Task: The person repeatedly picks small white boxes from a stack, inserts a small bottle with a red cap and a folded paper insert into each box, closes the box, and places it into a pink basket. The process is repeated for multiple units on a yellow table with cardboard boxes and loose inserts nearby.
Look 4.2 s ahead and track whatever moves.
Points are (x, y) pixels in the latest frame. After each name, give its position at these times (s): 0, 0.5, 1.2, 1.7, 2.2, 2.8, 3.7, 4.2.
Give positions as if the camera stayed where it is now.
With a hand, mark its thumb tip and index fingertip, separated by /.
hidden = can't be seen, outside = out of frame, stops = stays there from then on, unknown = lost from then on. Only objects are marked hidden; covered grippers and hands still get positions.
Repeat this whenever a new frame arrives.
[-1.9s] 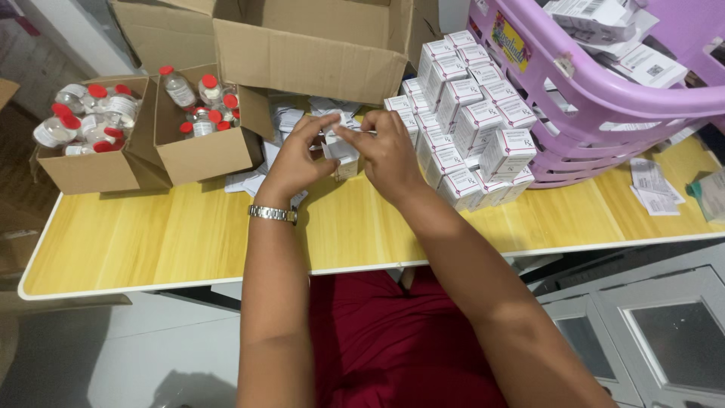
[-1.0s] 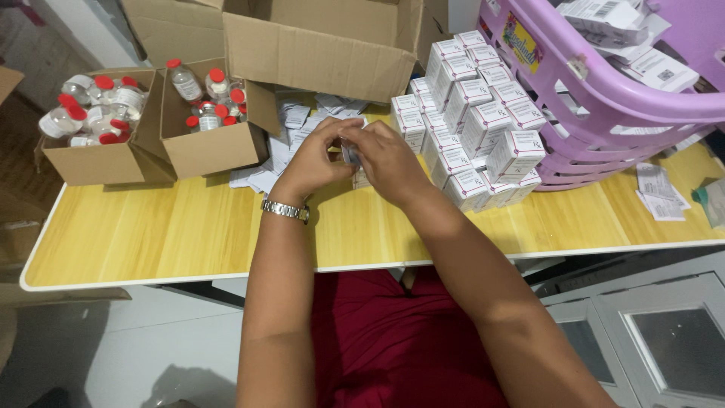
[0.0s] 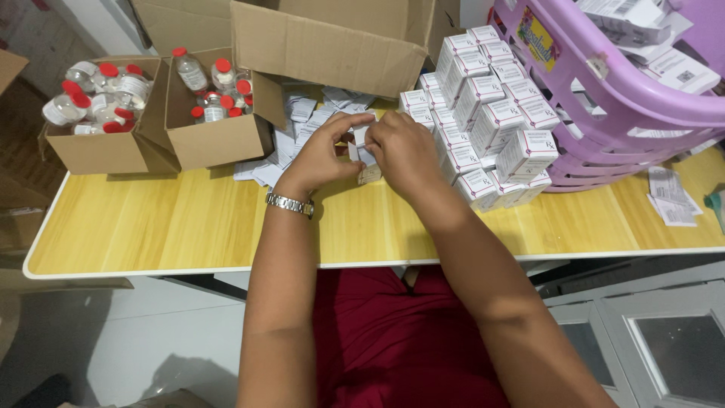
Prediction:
clear bottle with red cap: (224, 75) (224, 75) (283, 98) (324, 114) (355, 136) (365, 146) (364, 161) hidden
left hand: (362, 170)/(374, 122) (347, 142)/(339, 102) (243, 79)/(233, 76) (309, 91)/(309, 84) (348, 126)/(345, 117) (362, 140)/(359, 128) (354, 179)/(338, 149) (360, 165)/(360, 151)
right hand: (370, 145)/(373, 143) (363, 149)/(373, 130) (363, 143)/(365, 138) (365, 144)/(364, 138) (373, 142)/(365, 133) (373, 141)/(367, 137) (395, 130)/(392, 116) (380, 138)/(368, 126)

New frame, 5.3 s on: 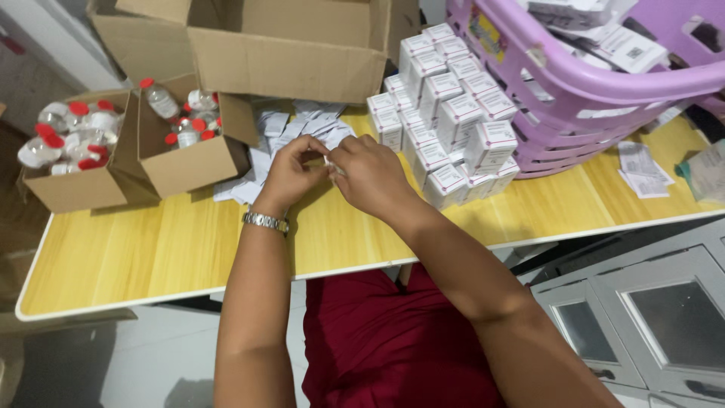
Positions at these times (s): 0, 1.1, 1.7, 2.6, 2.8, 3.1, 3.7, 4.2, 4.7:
small white medicine box: (335, 168) (438, 180) stops
small white medicine box: hidden hidden hidden hidden hidden (387, 16) (300, 115) (294, 121) (311, 128)
left hand: (335, 171)/(326, 156) (397, 164)/(382, 148) (514, 61)/(516, 28) (572, 3)/outside outside (386, 69)/(355, 3) (317, 133)/(293, 120) (316, 135)/(286, 115) (323, 152)/(301, 112)
right hand: (333, 174)/(332, 160) (428, 195)/(437, 179) outside outside unknown

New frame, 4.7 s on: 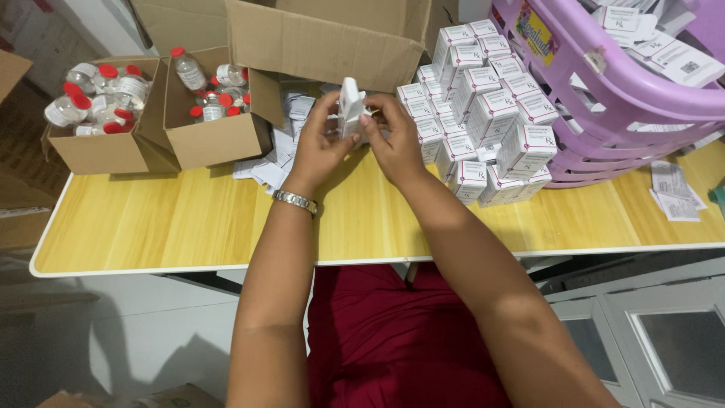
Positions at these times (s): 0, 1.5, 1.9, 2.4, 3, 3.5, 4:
small white medicine box: (350, 110) (361, 127) (358, 129) (357, 131) (353, 136) (350, 134) (323, 119)
left hand: (359, 137)/(342, 92) (354, 126)/(357, 110) (353, 127)/(359, 114) (347, 121)/(353, 109) (344, 122)/(351, 100) (347, 119)/(350, 110) (297, 96)/(307, 102)
right hand: (362, 120)/(365, 100) (356, 135)/(368, 109) (350, 138)/(366, 112) (347, 139)/(364, 111) (348, 129)/(362, 113) (354, 125)/(360, 118) (340, 159)/(346, 112)

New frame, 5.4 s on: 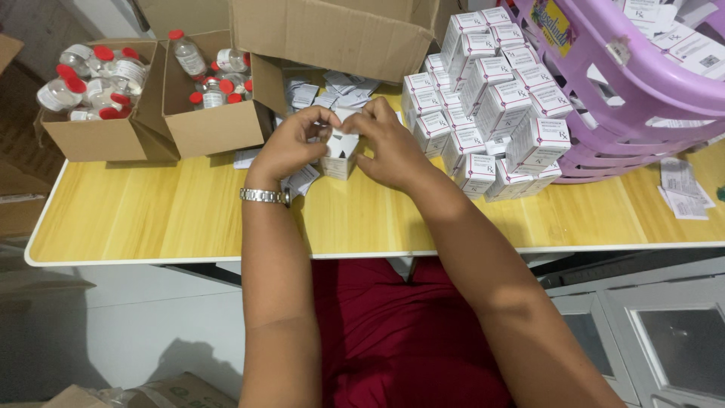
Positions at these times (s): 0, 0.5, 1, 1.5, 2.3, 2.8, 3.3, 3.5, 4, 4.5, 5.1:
small white medicine box: (339, 153) (336, 158) (337, 149) (345, 148) (344, 146) (343, 145) (349, 145) (348, 152) (347, 160) (351, 167) (345, 167)
clear bottle with red cap: (213, 96) (213, 96) (213, 96) (213, 96) (274, 92) (314, 90) (344, 127) (342, 132) (333, 140) (343, 150) (340, 147)
folded paper insert: hidden hidden (390, 121) (390, 121) (390, 121) (390, 121) (390, 121) (390, 121) (395, 123) (377, 104) (359, 118)
left hand: (325, 152)/(337, 131) (328, 156)/(320, 138) (331, 157)/(332, 115) (335, 185)/(335, 112) (216, 82)/(209, 69) (304, 94)/(290, 49) (352, 140)/(345, 111) (346, 145)/(346, 117) (342, 161)/(337, 122) (348, 172)/(337, 143) (348, 171)/(335, 137)
right hand: (359, 156)/(350, 133) (355, 147)/(354, 139) (346, 141)/(333, 118) (329, 161)/(347, 124) (333, 165)/(346, 126) (333, 165)/(350, 126) (330, 161)/(353, 119) (331, 160)/(354, 114) (378, 145)/(373, 112) (386, 101)/(387, 97) (352, 132)/(353, 99)

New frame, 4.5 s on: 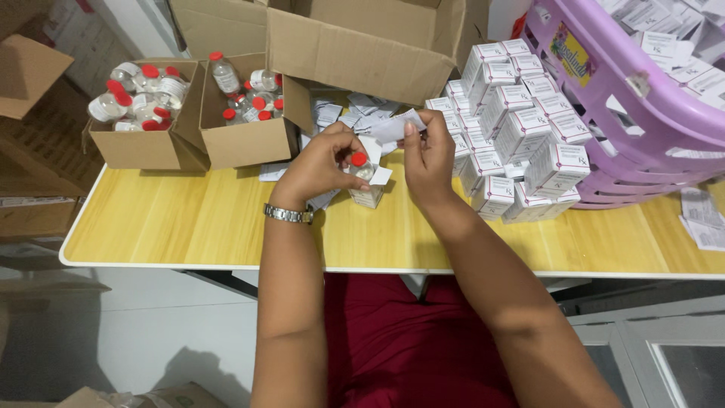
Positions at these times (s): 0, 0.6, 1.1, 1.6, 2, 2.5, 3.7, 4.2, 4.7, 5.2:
small white medicine box: (368, 185) (362, 184) (362, 184) (362, 184) (362, 187) (361, 185) (359, 176) (365, 172) stops
folded paper insert: (397, 126) (379, 138) (400, 120) (379, 141) (380, 140) (371, 147) hidden hidden hidden hidden
left hand: (365, 190)/(356, 161) (366, 188)/(355, 155) (366, 187)/(356, 154) (366, 188)/(357, 156) (367, 189)/(359, 157) (368, 189)/(356, 155) (361, 162)/(354, 145) (359, 160)/(351, 133) (352, 164)/(340, 139) (361, 168)/(355, 149)
right hand: (406, 123)/(406, 119) (371, 151)/(373, 120) (391, 129)/(401, 109) (387, 134)/(382, 126) (372, 146)/(374, 127) (374, 154)/(373, 147) (389, 168)/(383, 152) (372, 151)/(359, 152) (370, 154)/(368, 127) (374, 158)/(366, 146)

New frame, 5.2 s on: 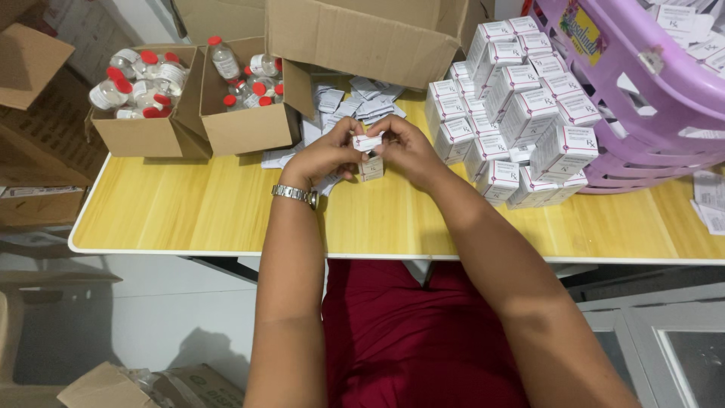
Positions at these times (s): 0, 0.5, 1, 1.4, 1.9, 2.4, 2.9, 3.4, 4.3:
small white medicine box: (369, 158) (374, 162) (374, 162) (375, 163) (372, 160) (375, 157) (375, 142) (424, 186) (506, 172)
left hand: (367, 157)/(361, 138) (373, 149)/(371, 142) (370, 151)/(367, 142) (374, 154)/(369, 143) (359, 153)/(363, 140) (371, 167)/(367, 135) (374, 147)/(367, 131) (419, 189)/(426, 162) (714, 1)/outside
right hand: (380, 147)/(373, 135) (378, 144)/(369, 139) (380, 141)/(362, 140) (378, 152)/(365, 142) (373, 154)/(366, 147) (374, 143)/(373, 143) (379, 143)/(373, 134) (432, 141)/(417, 128) outside

